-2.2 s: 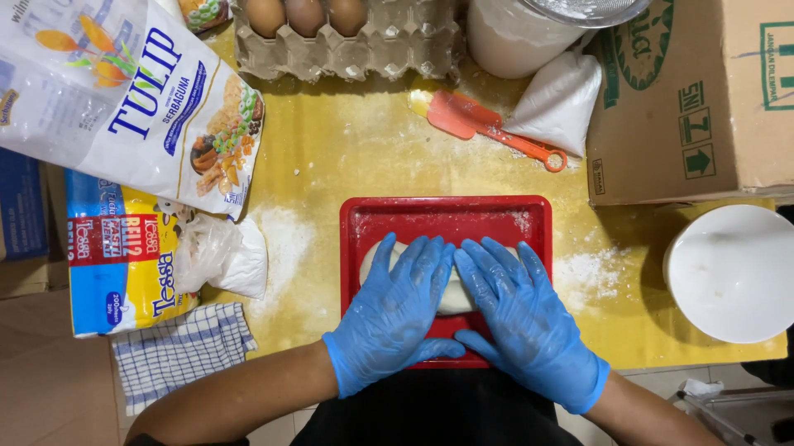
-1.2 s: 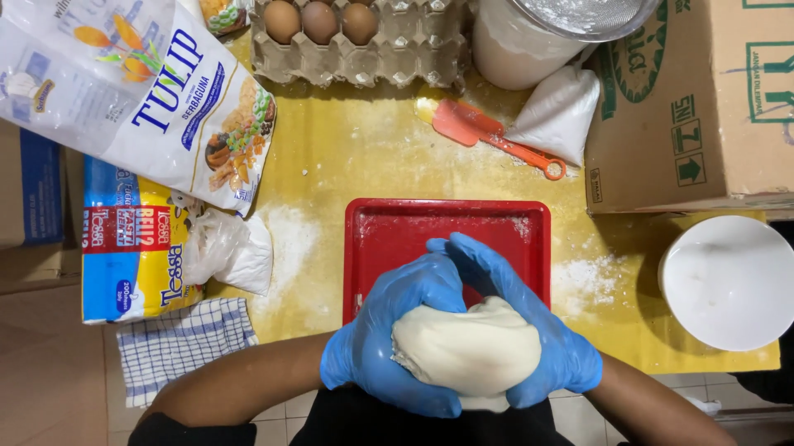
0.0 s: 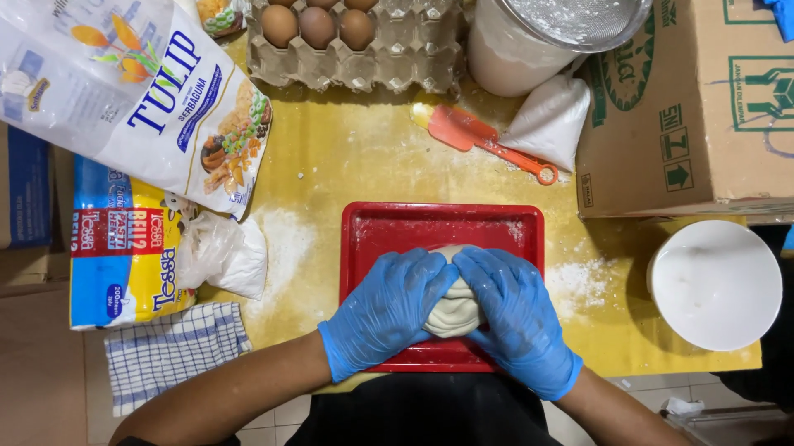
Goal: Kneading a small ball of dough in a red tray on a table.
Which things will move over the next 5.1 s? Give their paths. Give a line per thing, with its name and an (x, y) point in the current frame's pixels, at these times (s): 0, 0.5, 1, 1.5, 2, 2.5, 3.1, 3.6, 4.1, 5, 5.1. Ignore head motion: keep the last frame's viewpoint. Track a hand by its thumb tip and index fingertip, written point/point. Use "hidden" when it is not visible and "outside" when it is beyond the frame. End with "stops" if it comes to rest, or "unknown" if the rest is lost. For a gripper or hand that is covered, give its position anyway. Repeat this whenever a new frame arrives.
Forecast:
ball of white dough: (452, 297) (450, 294) (450, 291) (450, 289) (447, 282) (447, 285) (451, 270) (461, 284) (485, 372) (449, 295) (451, 297)
left hand: (460, 302)/(453, 279) (419, 284)/(424, 290) (433, 357)/(419, 290) (473, 327)/(442, 260) (458, 274)/(438, 263) (465, 318)/(450, 245) (472, 311)/(439, 243) (466, 309)/(442, 270) (465, 387)/(454, 341) (458, 359)/(452, 268) (453, 358)/(458, 272)
right hand: (444, 311)/(457, 261) (454, 310)/(457, 282) (458, 342)/(471, 283) (425, 344)/(455, 241) (438, 297)/(449, 259) (448, 323)/(451, 262) (441, 311)/(453, 234) (458, 317)/(460, 252) (550, 338)/(465, 264) (439, 325)/(458, 278) (440, 316)/(452, 272)

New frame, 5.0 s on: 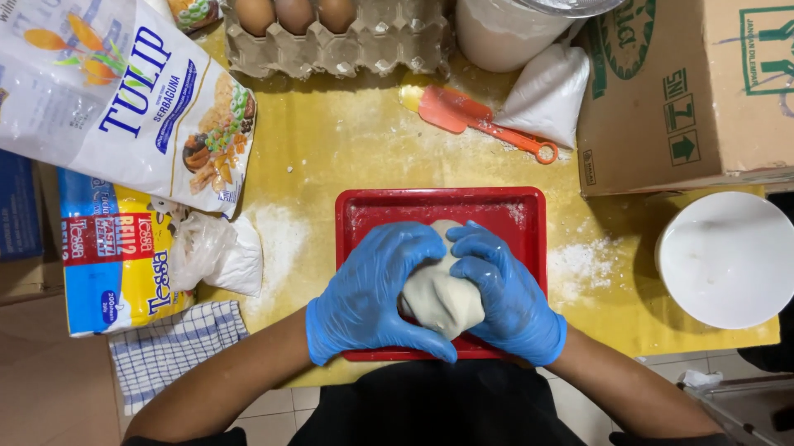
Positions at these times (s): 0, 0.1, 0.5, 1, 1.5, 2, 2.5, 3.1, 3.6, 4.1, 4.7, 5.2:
ball of white dough: (443, 287) (446, 289) (445, 278) (444, 277) (443, 274) (449, 270) (446, 265) (451, 270) (451, 269) (450, 264) (452, 268) (455, 269)
left hand: (452, 354)/(445, 260) (449, 351)/(451, 263) (439, 295)/(444, 272) (419, 313)/(420, 279) (433, 342)/(431, 271) (447, 312)/(437, 263) (445, 274)/(434, 228) (449, 299)/(442, 248) (456, 311)/(437, 230) (449, 299)/(438, 241) (455, 308)/(434, 243) (459, 312)/(445, 232)
right hand: (436, 318)/(453, 270) (436, 308)/(447, 263) (450, 311)/(449, 276) (462, 326)/(471, 276) (448, 330)/(458, 278) (459, 313)/(453, 276) (449, 283)/(456, 226) (457, 297)/(462, 238) (445, 310)/(460, 233) (452, 270)/(462, 231) (451, 313)/(451, 233) (447, 283)/(462, 254)

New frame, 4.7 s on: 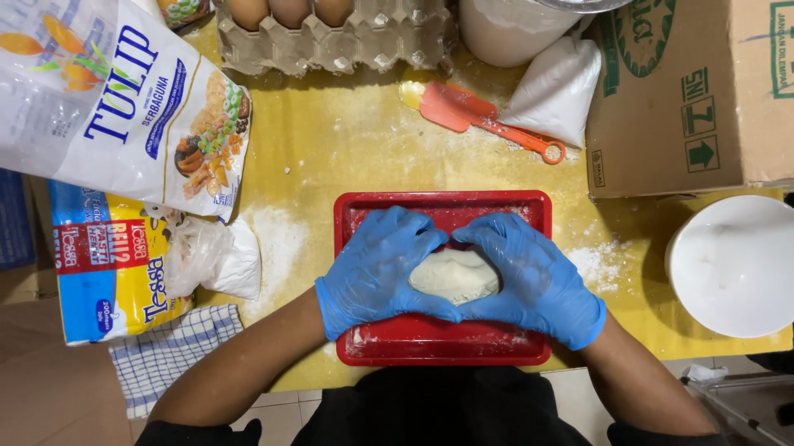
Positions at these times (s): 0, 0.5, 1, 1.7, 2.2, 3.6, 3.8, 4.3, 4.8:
ball of white dough: (453, 274) (456, 275) (481, 310) (466, 334) (451, 294) (448, 278) (447, 278) (451, 272) (451, 281)
left hand: (456, 316)/(435, 248) (460, 318)/(446, 237) (466, 361)/(461, 275) (453, 383)/(440, 201) (447, 380)/(454, 254) (415, 305)/(407, 281) (419, 333)/(410, 275) (461, 290)/(446, 227) (456, 264)/(443, 256)
right hand: (452, 319)/(452, 238) (448, 289)/(464, 260) (543, 305)/(484, 268) (480, 392)/(458, 250) (441, 325)/(460, 263) (483, 308)/(488, 284) (474, 346)/(487, 269) (463, 291)/(464, 229) (454, 267)/(459, 251)

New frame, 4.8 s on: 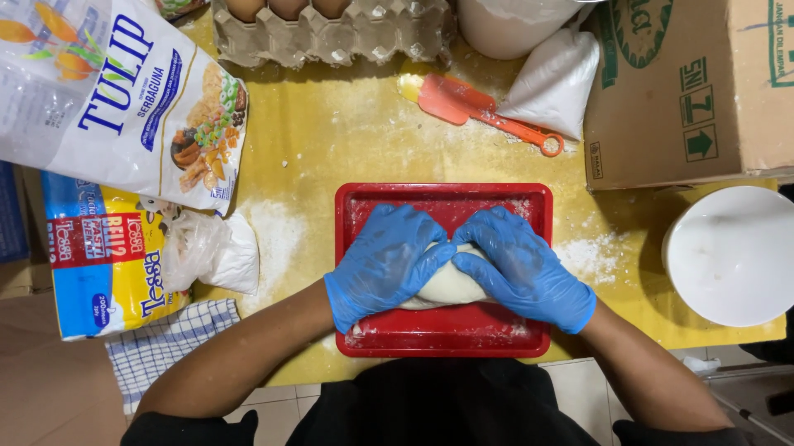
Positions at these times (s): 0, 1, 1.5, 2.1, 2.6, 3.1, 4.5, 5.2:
ball of white dough: (450, 275) (452, 265) (453, 274) (450, 272) (455, 270) (475, 347) (443, 282) (444, 277)
left hand: (456, 257)/(442, 250) (460, 298)/(445, 239) (462, 318)/(447, 258) (468, 321)/(438, 240) (452, 295)/(438, 250) (453, 397)/(454, 316) (444, 318)/(445, 245) (418, 292)/(412, 281)
right hand: (453, 260)/(457, 245) (450, 299)/(453, 234) (450, 304)/(458, 249) (448, 314)/(448, 225) (453, 300)/(457, 259) (516, 296)/(441, 230) (440, 302)/(446, 253) (469, 285)/(473, 283)

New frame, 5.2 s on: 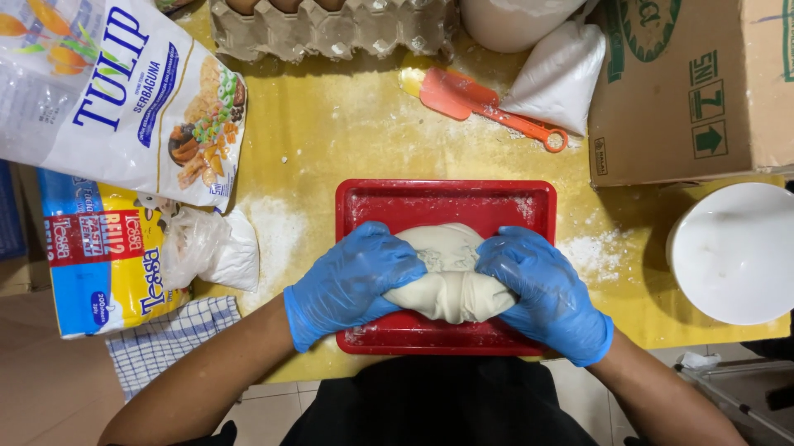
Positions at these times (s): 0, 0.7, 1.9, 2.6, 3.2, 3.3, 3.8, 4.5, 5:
ball of white dough: (448, 274) (444, 270) (454, 263) (470, 271) (498, 358) (494, 344) (456, 292) (446, 279) (455, 274)
left hand: (422, 289)/(416, 277) (450, 317)/(442, 282) (452, 323)/(443, 216) (453, 304)/(455, 247) (459, 384)/(478, 272) (447, 321)/(449, 228) (442, 358)/(439, 227) (438, 295)/(440, 271) (438, 302)/(426, 277)
right hand: (473, 281)/(478, 280) (461, 323)/(465, 282) (445, 317)/(457, 222) (490, 293)/(474, 232) (575, 318)/(502, 236) (582, 353)/(482, 239) (435, 314)/(470, 247) (449, 287)/(445, 266) (474, 301)/(491, 285)

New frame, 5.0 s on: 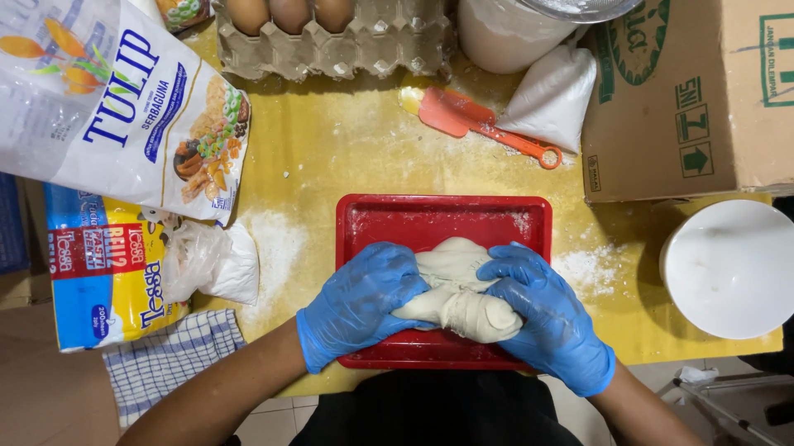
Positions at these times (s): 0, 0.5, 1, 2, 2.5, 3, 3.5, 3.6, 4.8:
ball of white dough: (455, 290) (453, 285) (454, 298) (455, 285) (453, 295) (452, 288) (463, 289) (470, 319) (453, 324)
left hand: (439, 318)/(426, 293) (453, 366)/(447, 242) (454, 332)/(444, 279) (461, 310)/(452, 251) (449, 324)/(438, 279) (465, 334)/(447, 245) (462, 334)/(454, 269) (465, 373)/(452, 303) (433, 291)/(452, 235)
right hand: (474, 317)/(490, 301) (449, 323)/(462, 249) (445, 309)/(455, 274) (454, 314)/(467, 245) (444, 322)/(458, 259) (446, 338)/(467, 254) (458, 342)/(462, 264) (507, 351)/(468, 296) (440, 336)/(466, 277)

